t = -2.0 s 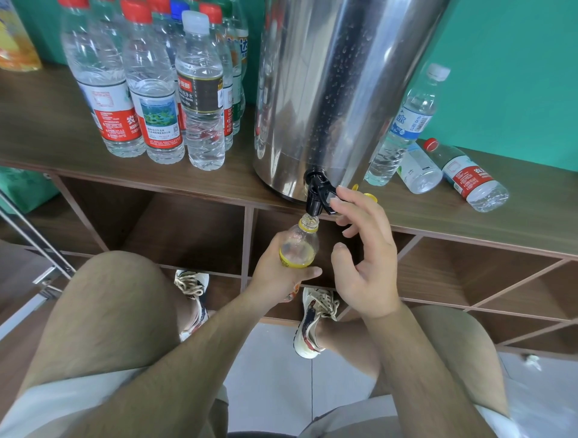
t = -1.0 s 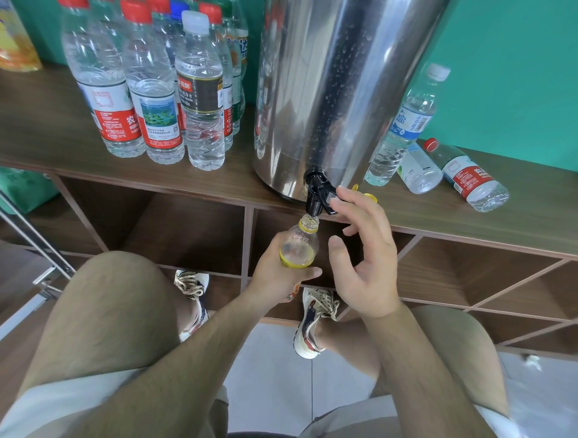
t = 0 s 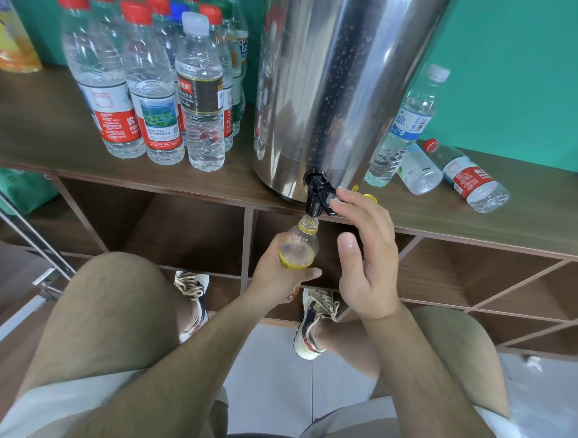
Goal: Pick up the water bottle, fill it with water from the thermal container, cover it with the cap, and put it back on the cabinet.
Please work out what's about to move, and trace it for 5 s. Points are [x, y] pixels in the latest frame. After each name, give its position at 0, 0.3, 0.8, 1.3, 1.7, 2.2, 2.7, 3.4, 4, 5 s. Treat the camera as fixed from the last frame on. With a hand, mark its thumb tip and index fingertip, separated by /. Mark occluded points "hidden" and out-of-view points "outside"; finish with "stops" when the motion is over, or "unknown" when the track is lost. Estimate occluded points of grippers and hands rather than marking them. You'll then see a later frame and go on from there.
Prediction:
right hand: [351, 223]/[335, 202] [350, 223]/[335, 201] [350, 222]/[335, 201] [348, 230]/[335, 203] [346, 238]/[335, 204] [343, 242]/[334, 205] [342, 238]/[334, 205] stops

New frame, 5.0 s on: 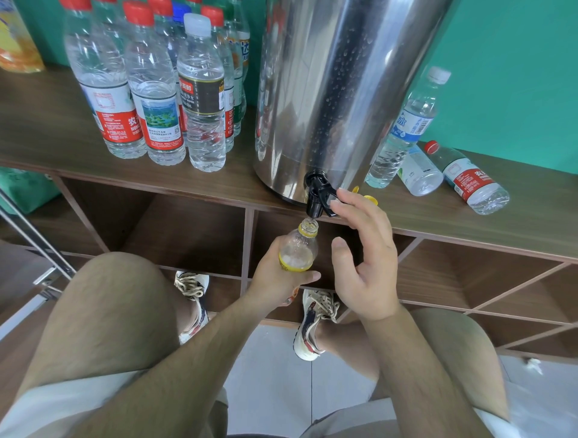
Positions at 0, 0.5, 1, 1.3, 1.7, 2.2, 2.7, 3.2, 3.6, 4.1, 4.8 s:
right hand: [341, 237]/[335, 205] [342, 237]/[335, 204] [341, 238]/[336, 204] [342, 236]/[336, 205] [342, 226]/[332, 206] [343, 210]/[331, 196] [338, 209]/[328, 195] [343, 211]/[330, 195] [344, 210]/[333, 193] [349, 208]/[334, 193] [362, 203]/[336, 190]

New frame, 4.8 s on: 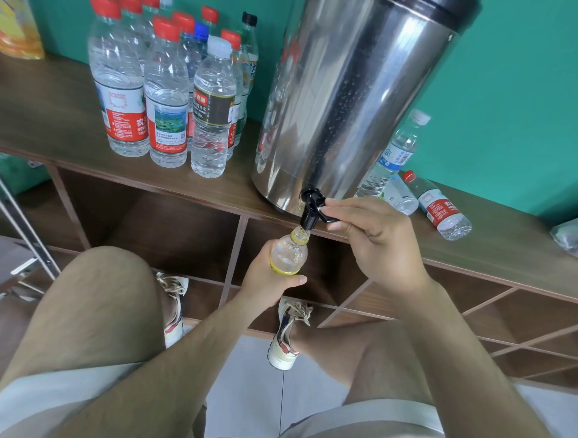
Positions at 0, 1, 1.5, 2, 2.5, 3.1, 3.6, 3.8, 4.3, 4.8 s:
orange-label plastic bottle: [286, 263] [287, 263] [289, 265] [303, 287] [318, 298] [321, 297] [339, 308] [357, 297] [427, 230] [430, 203]
yellow bottle cap: [358, 218] [358, 218] [357, 221] [342, 256] [350, 268] [358, 262] [384, 261] [407, 248] hidden hidden
black tap lever: [322, 210] [323, 186] stops
left hand: [304, 277]/[287, 245] [305, 280]/[289, 247] [307, 279]/[288, 247] [313, 311]/[304, 275] [331, 321]/[326, 277] [336, 318]/[333, 271] [348, 330]/[350, 279] [359, 318]/[365, 268] [427, 253]/[427, 211] [432, 216]/[425, 185]
right hand: [351, 220]/[330, 206] [332, 218]/[338, 199] [350, 221]/[350, 214] [330, 260]/[341, 257] [347, 270]/[335, 253] [348, 272]/[347, 254] [346, 246]/[382, 266] [365, 226]/[409, 255] [444, 147]/[479, 183] [448, 132]/[469, 163]

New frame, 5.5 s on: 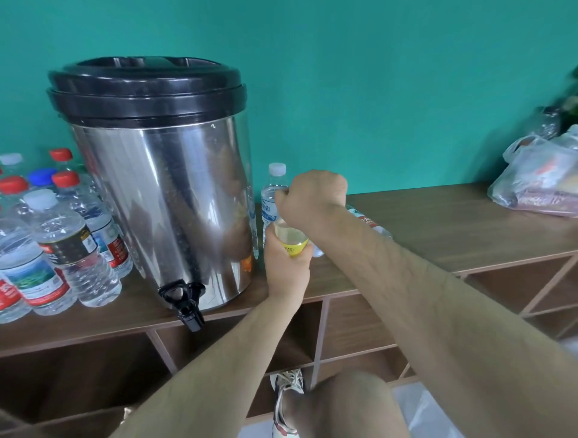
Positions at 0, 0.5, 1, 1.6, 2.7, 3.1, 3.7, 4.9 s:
orange-label plastic bottle: [291, 239] [290, 243] [280, 229] stops
yellow bottle cap: hidden [292, 198] [282, 191] stops
white-label plastic bottle: [315, 231] [315, 231] [308, 230] [316, 242] [203, 383] [206, 394] [192, 411] [213, 383]
black bottle cap: hidden hidden hidden hidden hidden hidden [194, 355] [243, 308]
left hand: [313, 242]/[288, 222] [291, 293]/[281, 267] [291, 289]/[280, 260] [307, 278]/[303, 251] [220, 420]/[186, 369] outside/[204, 376] outside/[209, 388] [218, 406]/[214, 355]
right hand: [288, 180]/[307, 201] [280, 262]/[302, 231] [304, 251]/[313, 230] [319, 266]/[338, 246] [181, 335]/[223, 352] [205, 314]/[240, 360] [204, 363]/[175, 355] [242, 321]/[235, 305]

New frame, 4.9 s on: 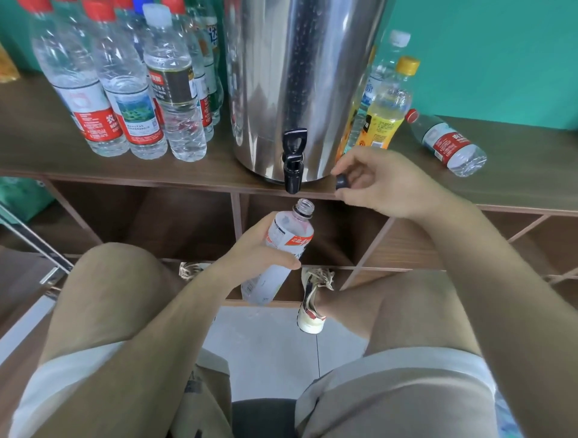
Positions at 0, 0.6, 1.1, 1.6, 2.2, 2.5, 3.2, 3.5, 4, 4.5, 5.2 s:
white-label plastic bottle: [278, 255] [278, 242] [280, 241] stops
black tap lever: [294, 142] [294, 142] [294, 142] [290, 160] [300, 172] stops
left hand: [297, 264]/[297, 224] [299, 247]/[282, 214] stops
right hand: [338, 195]/[335, 178] [333, 184]/[339, 180] [288, 146]/[279, 129] [310, 153]/[294, 151] [306, 182]/[308, 173] [322, 190]/[309, 171] [330, 194]/[307, 172] [329, 197]/[306, 173] [330, 197]/[308, 173] [318, 194]/[306, 173] [321, 198]/[307, 171]

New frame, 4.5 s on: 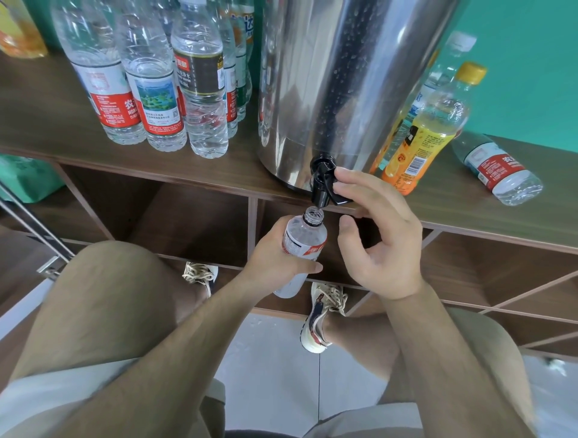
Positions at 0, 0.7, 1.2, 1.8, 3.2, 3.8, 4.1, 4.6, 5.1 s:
right hand: [351, 212]/[340, 187] [353, 217]/[342, 185] [354, 215]/[342, 185] [353, 214]/[342, 186] [358, 219]/[341, 185] [361, 219]/[342, 184] [361, 214]/[343, 186] [361, 216]/[342, 186] [364, 219]/[341, 185]

